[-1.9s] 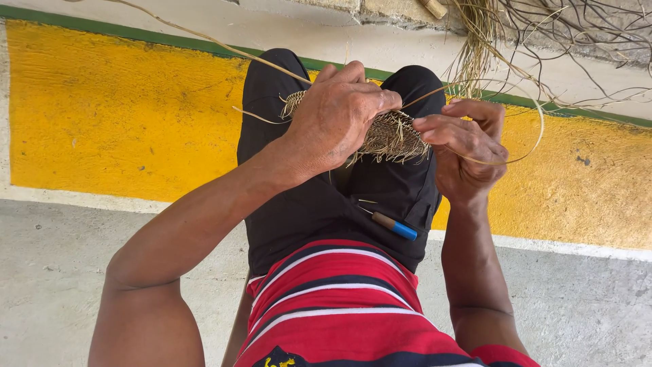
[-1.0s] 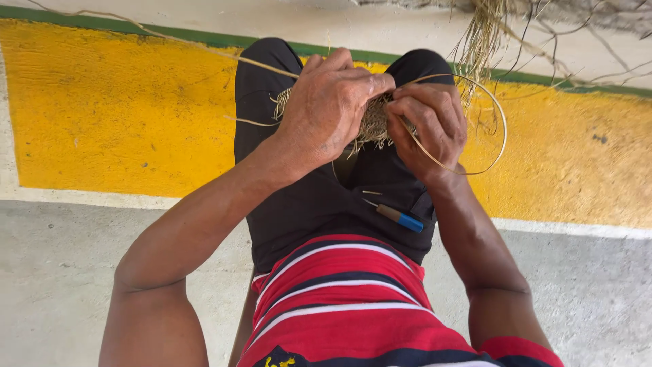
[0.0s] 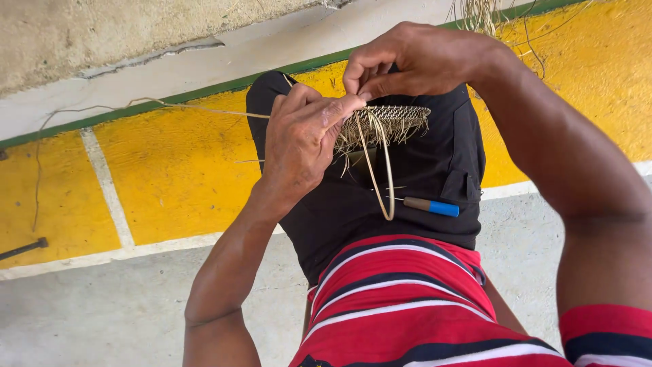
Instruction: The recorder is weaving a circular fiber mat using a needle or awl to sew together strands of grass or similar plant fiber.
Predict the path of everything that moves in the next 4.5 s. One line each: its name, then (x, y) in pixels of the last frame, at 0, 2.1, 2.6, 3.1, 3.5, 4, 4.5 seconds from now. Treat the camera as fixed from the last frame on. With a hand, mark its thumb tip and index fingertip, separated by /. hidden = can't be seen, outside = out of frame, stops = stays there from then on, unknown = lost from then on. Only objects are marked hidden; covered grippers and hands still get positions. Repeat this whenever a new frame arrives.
round woven fiber mat: (362, 120) (354, 123) (342, 129) (344, 128) (341, 130) (346, 131) (352, 134)
long fiber sewing strand: (390, 216) hidden (397, 65) (435, 71) (421, 101) (442, 105) (399, 206)
left hand: (347, 120)/(364, 97) (340, 113)/(352, 89) (337, 120)/(353, 95) (341, 115)/(359, 91) (344, 115)/(360, 90) (345, 116)/(362, 92) (344, 130)/(362, 106)
right hand: (363, 99)/(351, 91) outside (375, 114)/(381, 106) (372, 111)/(373, 113) (368, 118)/(363, 113) (376, 116)/(372, 113) (390, 118)/(376, 108)

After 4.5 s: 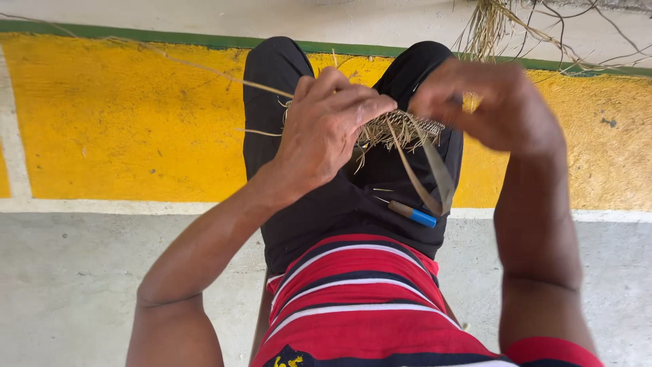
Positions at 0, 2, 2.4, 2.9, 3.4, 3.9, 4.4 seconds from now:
round woven fiber mat: (373, 126) (374, 134) (367, 135) (363, 141) (365, 143) (377, 137) (376, 136)
long fiber sewing strand: (438, 209) (368, 44) (386, 54) (386, 54) (386, 54) (386, 54) (428, 51)
left hand: (363, 120)/(394, 100) (351, 160)/(353, 130) (373, 178)/(373, 154) (341, 163)/(337, 151) (345, 150)/(350, 140) (364, 143)/(371, 124) (363, 140)/(372, 129)
right hand: (417, 120)/(409, 106) (419, 46)/(412, 50) (394, 177)/(394, 156) (388, 171)/(386, 161) (394, 179)/(380, 165) (393, 132)/(396, 103) (393, 94)/(391, 123)

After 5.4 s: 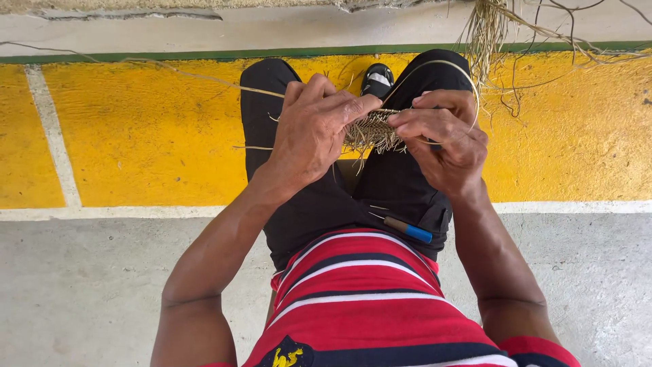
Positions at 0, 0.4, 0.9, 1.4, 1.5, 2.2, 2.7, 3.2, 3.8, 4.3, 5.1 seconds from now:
round woven fiber mat: (365, 128) (362, 130) (363, 126) (365, 131) (363, 134) (363, 135) (374, 138) (383, 145) (371, 143) (366, 144) (372, 137)
long fiber sewing strand: (467, 75) (464, 83) (467, 89) (462, 100) (458, 104) (382, 119) hidden hidden (437, 128) (429, 128) (448, 120)
left hand: (352, 121)/(380, 100) (352, 121)/(379, 99) (356, 118)/(383, 98) (356, 124)/(381, 102) (357, 128)/(381, 104) (365, 162)/(367, 150) (366, 159)/(375, 148) (370, 151)/(379, 132) (360, 146)/(377, 124) (358, 145)/(374, 123) (354, 135)/(367, 111)
right hand: (395, 133)/(404, 130) (391, 132)/(398, 131) (384, 123)/(389, 116) (383, 132)/(388, 123) (380, 134)/(385, 126) (391, 91)/(391, 83) (401, 45)/(392, 70) (569, 130)/(559, 121) (386, 164)/(394, 157) (381, 160)/(389, 153) (390, 156)/(400, 156)

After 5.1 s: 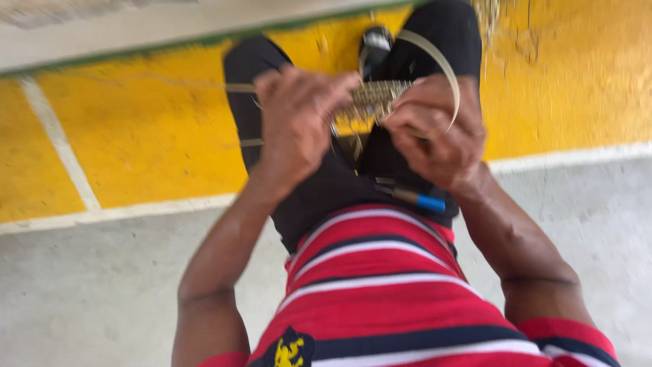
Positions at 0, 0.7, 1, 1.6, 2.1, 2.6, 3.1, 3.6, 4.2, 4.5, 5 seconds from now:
round woven fiber mat: (367, 98) (376, 105) (384, 111) (373, 106) (372, 99) (371, 103) (371, 102) (366, 100) (367, 103) (371, 101) (362, 104)
blue-handled awl: (418, 199) (427, 177) (391, 162) (390, 174) (397, 154) (392, 156) (387, 157) (385, 157) (388, 156) (386, 143) (400, 133)
long fiber sewing strand: (444, 65) (344, 53) stops
left hand: (348, 99)/(358, 70) (370, 113)/(359, 87) (378, 129)/(372, 110) (380, 144)/(378, 125) (369, 131)/(355, 113) (367, 137)/(354, 118) (365, 142)/(354, 127) (361, 134)/(345, 118) (368, 142)/(354, 123) (369, 128)/(355, 106) (334, 130)/(303, 104)
right hand: (390, 117)/(397, 115) (415, 199)/(422, 167) (394, 169)/(395, 133) (395, 175)/(391, 144) (401, 164)/(387, 125) (398, 163)/(385, 133) (394, 164)/(378, 137) (387, 164)/(373, 129) (391, 164)/(380, 134) (386, 154)/(379, 122) (392, 140)/(388, 102)

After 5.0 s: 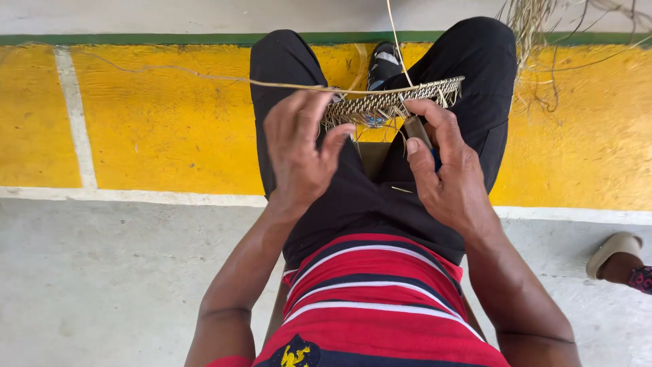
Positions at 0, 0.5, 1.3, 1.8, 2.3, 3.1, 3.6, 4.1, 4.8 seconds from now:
round woven fiber mat: (389, 102) (386, 101) (390, 93) (401, 93) (395, 100) (392, 103) stops
blue-handled awl: (419, 137) (418, 142) (425, 136) (425, 141) (422, 142) (414, 145) (412, 146) (411, 147) (408, 150)
left hand: (357, 124)/(333, 94) (372, 119)/(359, 105) (342, 147)/(339, 151) (400, 130)/(386, 99) (393, 122)/(388, 95) (391, 121)/(381, 99) (392, 126)/(380, 105) (391, 123)/(380, 102) (387, 120)/(375, 98)
right hand: (411, 141)/(413, 103) (412, 147)/(417, 112) (416, 138)/(420, 106) (420, 146)/(421, 112) (416, 150)/(413, 113) (413, 152)/(408, 114) (412, 152)/(408, 121) (410, 152)/(407, 121) (406, 152)/(401, 119)

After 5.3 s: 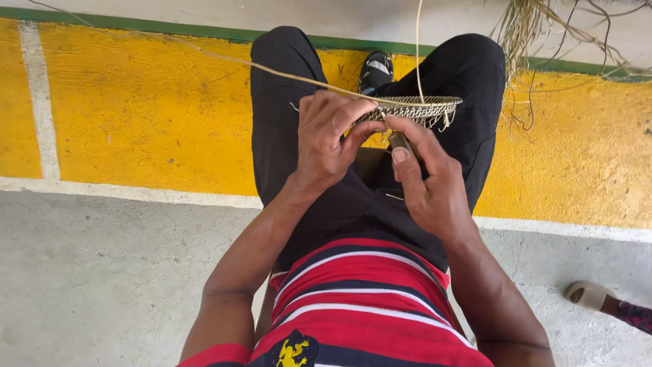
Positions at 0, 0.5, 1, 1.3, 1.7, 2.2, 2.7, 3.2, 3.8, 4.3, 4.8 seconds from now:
round woven fiber mat: (392, 109) (392, 109) (390, 111) (391, 102) (391, 103) (393, 85) (370, 136) (370, 131) (382, 125) (379, 102) (378, 101)
blue-handled awl: (402, 148) (399, 152) (393, 155) (392, 145) (387, 150) (409, 187) (419, 233) stops
long fiber sewing strand: (418, 49) (418, 49) (418, 49) (418, 49) (418, 49) (418, 49) (418, 49) (418, 49) (437, 47) (525, 75) (541, 33)
left hand: (383, 125)/(373, 101) (378, 127)/(367, 105) (377, 127)/(363, 104) (373, 123)/(365, 100) (372, 123)/(360, 104) (358, 102)/(346, 84) (332, 151)/(330, 135) (375, 164)/(379, 148) (384, 136)/(400, 123) (380, 90)/(408, 74) (390, 81)/(412, 70)
right hand: (397, 149)/(394, 116) (392, 157)/(388, 119) (387, 156)/(383, 122) (394, 147)/(388, 117) (382, 153)/(379, 120) (405, 194)/(407, 165) (418, 166)/(431, 147) (403, 164)/(410, 151) (406, 75)/(402, 95) outside/(610, 110) (432, 101)/(445, 100)

